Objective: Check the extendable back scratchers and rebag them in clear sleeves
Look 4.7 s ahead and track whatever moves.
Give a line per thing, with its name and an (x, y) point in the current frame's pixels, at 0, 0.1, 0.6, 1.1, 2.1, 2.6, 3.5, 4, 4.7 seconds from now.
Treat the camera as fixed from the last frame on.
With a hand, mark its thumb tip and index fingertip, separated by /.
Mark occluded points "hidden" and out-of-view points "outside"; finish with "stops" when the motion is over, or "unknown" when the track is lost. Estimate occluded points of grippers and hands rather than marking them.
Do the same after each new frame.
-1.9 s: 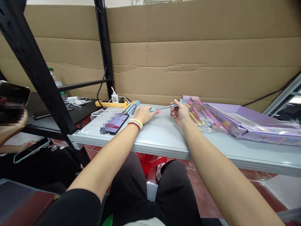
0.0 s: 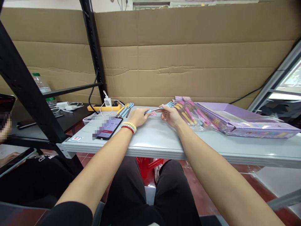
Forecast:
blue extendable back scratcher: (160, 109) (158, 108) (160, 110) (162, 109) (159, 111) (160, 111) (157, 113) (160, 115) (162, 118)
left hand: (150, 113)/(150, 112) (150, 113)/(149, 111) (152, 114)/(151, 115) (152, 112)/(143, 120) (153, 114)/(143, 120) (153, 115)/(150, 117) (149, 120)/(145, 123) (155, 115)/(149, 122) (129, 111)/(127, 110)
right hand: (159, 104)/(161, 107) (160, 106)/(161, 107) (156, 109)/(158, 109) (163, 105)/(163, 108) (156, 107)/(161, 110) (158, 107)/(161, 110) (162, 110)/(166, 109) (162, 103)/(163, 108) (163, 105)/(164, 110)

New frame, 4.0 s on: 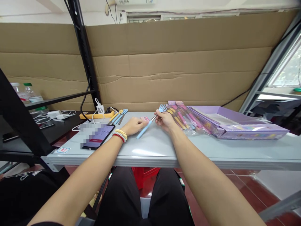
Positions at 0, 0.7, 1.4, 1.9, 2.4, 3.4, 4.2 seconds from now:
blue extendable back scratcher: (152, 121) (155, 124) (152, 128) (154, 125) (153, 125) (154, 116) (164, 118)
loose blue handle grip: (121, 119) hidden hidden (141, 113) (135, 116) (124, 122) (124, 122)
left hand: (147, 121)/(142, 129) (122, 118)/(120, 117) (121, 120)/(120, 119) (140, 115)/(138, 115) (123, 120)/(124, 119) (144, 120)/(145, 121) (157, 121)/(153, 126)
right hand: (154, 109)/(155, 114) (155, 111)/(157, 116) (150, 115)/(151, 121) (151, 111)/(152, 117) (149, 121)/(150, 116) (162, 104)/(159, 111) (188, 107)/(176, 114)

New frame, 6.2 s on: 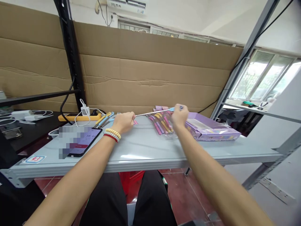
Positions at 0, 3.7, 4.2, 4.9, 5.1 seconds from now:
blue extendable back scratcher: (151, 113) (143, 121) (135, 132) stops
left hand: (131, 117)/(131, 118) (140, 121)/(135, 124) (137, 133)/(134, 131) (136, 134)/(135, 134) (134, 133)/(134, 135)
right hand: (180, 104)/(179, 107) (148, 118)/(150, 119) (149, 122)/(148, 122) (151, 123)/(149, 124) (153, 118)/(152, 119)

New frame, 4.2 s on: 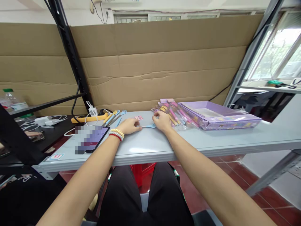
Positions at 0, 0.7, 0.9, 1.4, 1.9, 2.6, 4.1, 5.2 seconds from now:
blue extendable back scratcher: (140, 127) (141, 127) (140, 127) (140, 127) (140, 126) (134, 127) (133, 129) (139, 116)
clear plastic sleeve: hidden hidden hidden hidden (207, 88) (139, 95) (148, 94) (150, 94)
left hand: (142, 128)/(139, 127) (141, 129)/(140, 129) (139, 129)/(140, 130) (140, 128)/(140, 129) (139, 128)/(139, 129) (141, 123)/(140, 115) (143, 116)/(137, 125) (139, 117)/(140, 117)
right hand: (153, 116)/(153, 116) (155, 117)/(153, 118) (157, 112)/(156, 113) (198, 99)/(198, 102) (206, 103)/(208, 102) (135, 119)/(141, 120) (139, 125)/(139, 120) (150, 114)/(154, 111)

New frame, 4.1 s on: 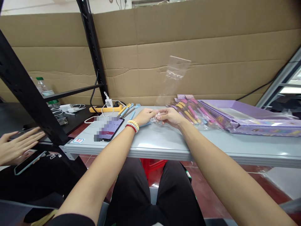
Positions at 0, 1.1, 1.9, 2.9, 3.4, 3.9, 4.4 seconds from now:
blue extendable back scratcher: (149, 123) (156, 110) (154, 115) (155, 111) (158, 112) (164, 108) (166, 107)
clear plastic sleeve: (169, 87) (169, 88) (172, 110) (167, 110) (166, 110) (171, 107) (173, 105)
left hand: (161, 110)/(153, 119) (156, 111)/(156, 112) (152, 117)/(154, 117) (154, 113)/(155, 112) (157, 116)/(156, 113) (156, 113)/(154, 110) (157, 112)/(155, 113)
right hand: (156, 119)/(156, 115) (167, 109)/(172, 106) (174, 100)/(177, 104) (169, 105)/(171, 104) (167, 105)/(170, 103) (173, 102)/(177, 100) (172, 101)/(175, 102)

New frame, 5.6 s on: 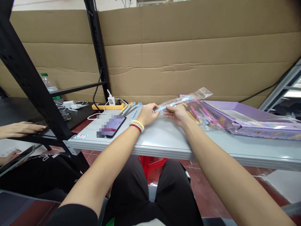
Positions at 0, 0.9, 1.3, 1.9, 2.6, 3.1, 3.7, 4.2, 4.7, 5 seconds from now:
blue extendable back scratcher: (175, 104) (169, 104) (168, 104) (169, 107) (161, 103) (147, 98) (144, 99) (149, 99) (154, 97) (154, 101)
clear plastic sleeve: (183, 100) (170, 102) (169, 103) (170, 106) (162, 101) (147, 96) (143, 98) (148, 95) (153, 93) (153, 96)
left hand: (158, 112)/(158, 110) (161, 117)/(162, 110) (161, 116)/(164, 112) (158, 114)/(165, 114) (156, 106)/(155, 112) (152, 102)/(151, 107) (149, 100)/(147, 105) (154, 104)/(153, 107) (161, 117)/(159, 105) (161, 116)/(159, 107)
right hand: (164, 107)/(166, 108) (161, 113)/(162, 113) (161, 113)/(161, 113) (161, 110)/(163, 113) (157, 115)/(160, 117) (164, 110)/(164, 107) (157, 118)/(157, 108) (156, 118)/(158, 117) (158, 119)/(161, 110) (157, 115)/(161, 116)

